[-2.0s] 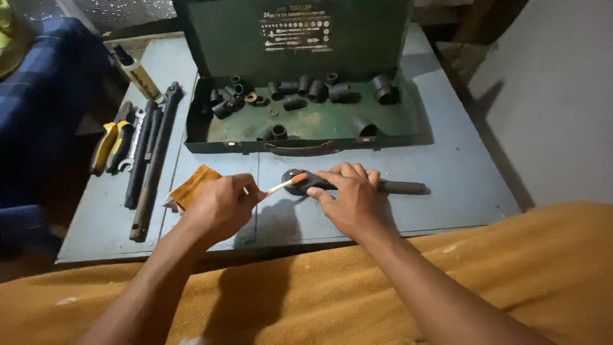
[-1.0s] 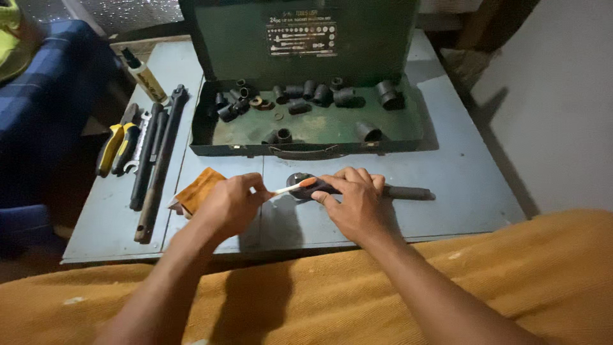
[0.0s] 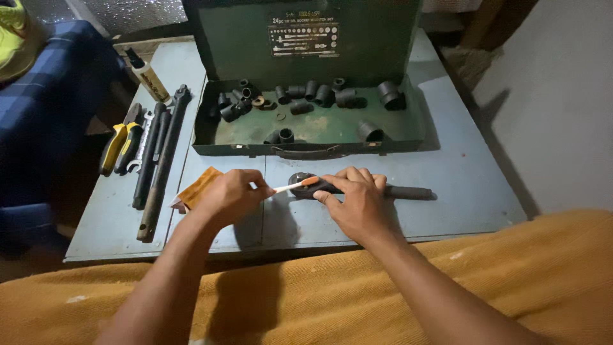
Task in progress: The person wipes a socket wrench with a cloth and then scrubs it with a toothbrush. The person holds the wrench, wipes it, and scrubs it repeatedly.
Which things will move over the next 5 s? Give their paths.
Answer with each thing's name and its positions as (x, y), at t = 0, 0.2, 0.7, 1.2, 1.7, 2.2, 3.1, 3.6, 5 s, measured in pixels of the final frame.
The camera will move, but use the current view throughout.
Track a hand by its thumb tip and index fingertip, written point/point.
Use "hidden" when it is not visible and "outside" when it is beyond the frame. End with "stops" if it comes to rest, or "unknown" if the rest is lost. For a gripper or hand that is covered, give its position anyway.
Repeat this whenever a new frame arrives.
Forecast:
white and orange toothbrush: (284, 189) (290, 188) (281, 190) (269, 193) (275, 191) (264, 192) (283, 188) (268, 195) (278, 171)
left hand: (271, 193)/(263, 195) (278, 192)/(269, 194) (269, 192)/(262, 196) (256, 197)/(251, 202) (260, 195)/(254, 200) (248, 199)/(241, 202) (269, 193)/(263, 196) (253, 198)/(245, 203) (295, 194)/(277, 189)

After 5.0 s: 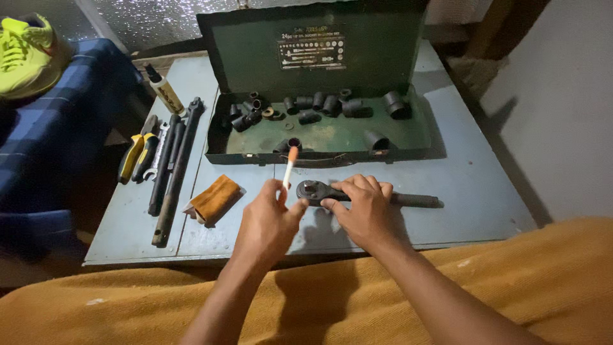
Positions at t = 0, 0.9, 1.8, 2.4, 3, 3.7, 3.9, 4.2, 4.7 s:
white and orange toothbrush: (286, 179) (286, 173) (272, 195) (264, 191) (279, 191) (297, 192) (272, 194) (280, 205) (285, 204)
dark ratchet socket wrench: (368, 196) (359, 198) (339, 177) (339, 175) (339, 173) (340, 172) (338, 174) (344, 176) (349, 186)
left hand: (303, 201)/(286, 197) (296, 185)/(282, 188) (272, 204)/(268, 190) (260, 199)/(261, 188) (276, 200)/(275, 192) (286, 206)/(289, 193) (266, 207)/(269, 193) (273, 227)/(277, 206) (282, 220)/(282, 201)
right hand: (323, 204)/(335, 189) (351, 208)/(371, 178) (382, 157)/(382, 159) (400, 142)/(378, 157) (374, 155)/(370, 157) (382, 147)/(374, 153) (378, 148)/(373, 154) (385, 142)/(379, 152) (415, 142)/(403, 167)

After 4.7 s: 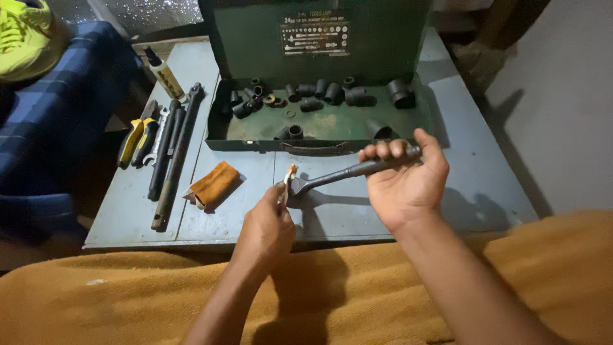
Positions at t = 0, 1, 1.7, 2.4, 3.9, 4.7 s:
white and orange toothbrush: (285, 190) (282, 204) (293, 198) (291, 196) (285, 192) (283, 199)
left hand: (282, 205)/(282, 186) (283, 227)/(277, 210) (291, 218)/(291, 204) (287, 215)/(289, 203) (281, 203)/(284, 199) (282, 221)/(283, 206)
right hand: (421, 128)/(408, 153) (408, 131)/(413, 169) (402, 127)/(408, 168) (399, 130)/(408, 170) (389, 128)/(400, 168) (390, 124)/(400, 165)

